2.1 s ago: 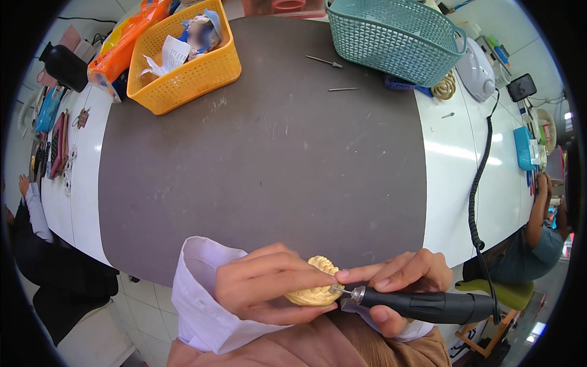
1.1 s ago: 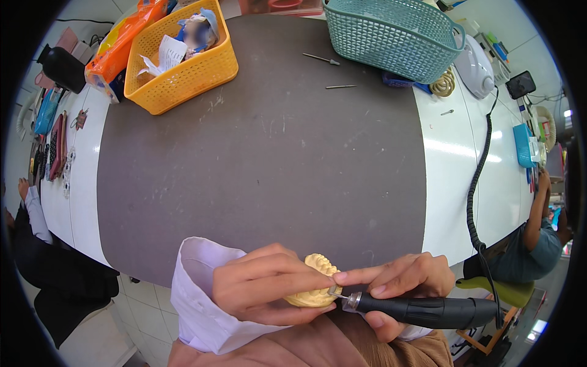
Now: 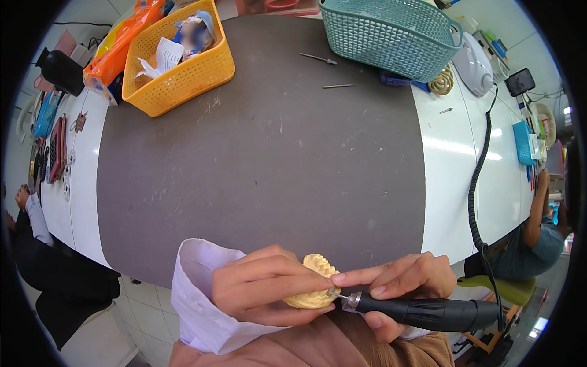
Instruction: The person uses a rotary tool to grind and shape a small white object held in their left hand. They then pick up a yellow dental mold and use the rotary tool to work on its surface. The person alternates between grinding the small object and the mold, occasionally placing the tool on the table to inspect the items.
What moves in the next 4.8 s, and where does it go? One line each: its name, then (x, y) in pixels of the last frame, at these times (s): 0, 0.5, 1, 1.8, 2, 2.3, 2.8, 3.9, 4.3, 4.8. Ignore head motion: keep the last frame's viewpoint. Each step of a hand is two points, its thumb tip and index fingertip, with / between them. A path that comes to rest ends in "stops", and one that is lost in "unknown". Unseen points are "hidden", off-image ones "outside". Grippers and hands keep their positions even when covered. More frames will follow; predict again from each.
black rotary handpiece: (425, 314) (424, 314) (423, 312) (429, 300) (426, 298) (424, 309) (423, 302) (424, 297) (431, 291) (412, 309)
yellow dental mold: hidden (315, 284) (315, 287) (315, 293) (312, 292) (311, 295) (310, 290) (338, 283) (331, 284) (328, 275)
small white dental crown: hidden (331, 292) (329, 293) (327, 295) (321, 293) (323, 294) (317, 287) (340, 271) (328, 264) (327, 237)
right hand: (360, 319)/(386, 287) (358, 319)/(383, 290) (358, 322)/(381, 291) (386, 312)/(398, 279) (388, 308)/(397, 276) (367, 322)/(383, 289) (391, 301)/(401, 263) (395, 268)/(411, 241) (416, 270)/(415, 245) (392, 303)/(404, 268)

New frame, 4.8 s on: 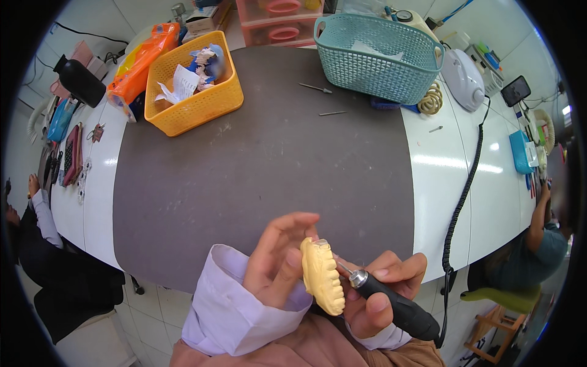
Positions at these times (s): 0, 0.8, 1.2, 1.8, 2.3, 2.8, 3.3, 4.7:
black rotary handpiece: (396, 306) (412, 304) (397, 298) (385, 297) (401, 295) (409, 282) (413, 283) (418, 297)
yellow dental mold: (321, 275) (312, 265) (314, 266) (311, 269) (311, 271) (314, 272) (317, 277) (327, 295)
small white dental crown: (320, 242) (309, 266) (326, 262) (325, 268) (327, 272) (329, 274) (332, 280) (339, 297)
left hand: (295, 247)/(313, 228) (307, 272)/(318, 235) (321, 274)/(319, 234) (322, 274)/(320, 245) (324, 279)/(320, 248) (323, 280)/(324, 249) (320, 283)/(329, 253) (323, 292)/(337, 268)
right hand: (376, 300)/(389, 270) (380, 308)/(420, 263) (355, 291)/(397, 256) (342, 292)/(383, 258) (367, 288)/(380, 260) (374, 281)/(381, 263) (375, 289)/(382, 264) (380, 299)/(392, 280)

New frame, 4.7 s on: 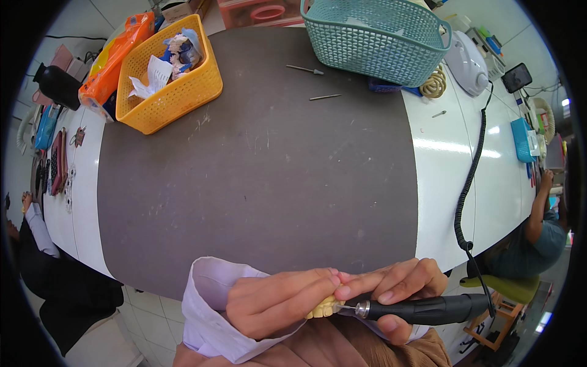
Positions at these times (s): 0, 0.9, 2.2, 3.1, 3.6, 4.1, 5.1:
black rotary handpiece: (424, 311) (421, 314) (408, 327) (412, 324) (418, 318) (423, 321) (425, 326)
yellow dental mold: (324, 306) (321, 308) (314, 304) (314, 304) (318, 308) (323, 313) (325, 320)
left hand: (319, 301)/(334, 278) (318, 300)/(334, 279) (322, 300)/(329, 279) (323, 299)/(331, 279) (327, 296)/(329, 283) (317, 307)/(335, 285) (320, 310)/(336, 292)
right hand: (381, 313)/(395, 290) (375, 321)/(393, 295) (367, 335)/(384, 302) (367, 331)/(384, 300) (373, 327)/(389, 297) (376, 331)/(394, 302) (372, 336)/(388, 313)

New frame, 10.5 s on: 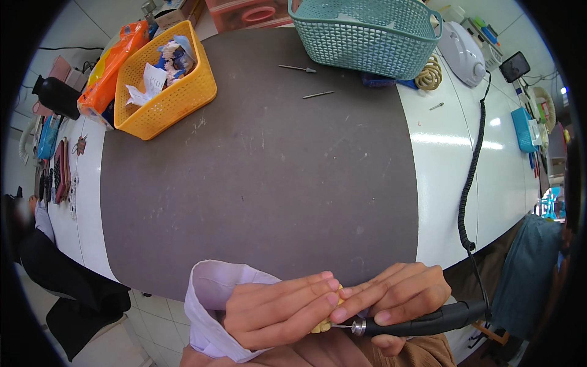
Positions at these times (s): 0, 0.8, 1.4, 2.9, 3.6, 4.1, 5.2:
black rotary handpiece: (422, 323) (423, 321) (418, 318) (433, 301) (429, 303) (426, 301) (333, 285)
yellow dental mold: (323, 324) (323, 324) (320, 322) (274, 253) stops
left hand: (320, 310)/(334, 293) (322, 311)/(336, 291) (323, 307)/(333, 290) (272, 256)/(264, 238) (268, 247)/(263, 236) (268, 246)/(262, 232) (264, 255)/(253, 242)
right hand: (372, 340)/(387, 314) (373, 337)/(389, 312) (371, 333)/(388, 309) (413, 300)/(422, 263) (408, 298)/(418, 264) (391, 290)/(411, 260) (285, 254)/(300, 234)

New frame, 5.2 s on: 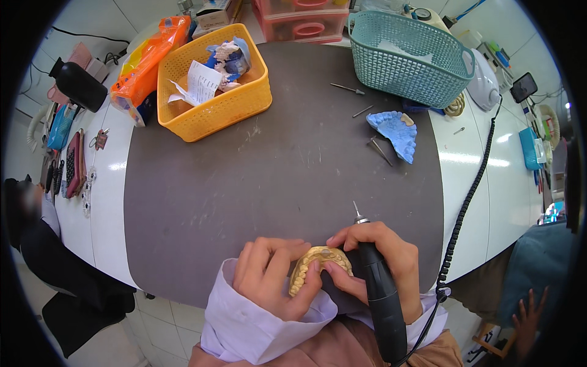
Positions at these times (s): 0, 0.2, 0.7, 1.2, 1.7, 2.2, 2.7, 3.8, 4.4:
black rotary handpiece: (380, 289) (375, 288) (372, 287) (405, 303) (393, 314) (381, 332) (471, 298) (479, 284) (472, 268)
small white dental crown: (327, 255) (327, 255) (325, 253) (343, 281) (329, 291) (310, 314) (245, 318) outside outside
left hand: (310, 265)/(302, 252) (311, 266)/(302, 254) (310, 265)/(302, 252) (317, 289)/(316, 276) (322, 302)/(321, 287) (309, 316)/(304, 308) (237, 324)/(236, 323) outside outside
right hand: (333, 264)/(352, 244) (329, 261)/(351, 244) (330, 252)/(359, 246) (338, 285)/(393, 273) (330, 298)/(382, 287) (321, 325)/(361, 310) (450, 274)/(443, 226) (485, 253)/(485, 254) (487, 232)/(484, 236)

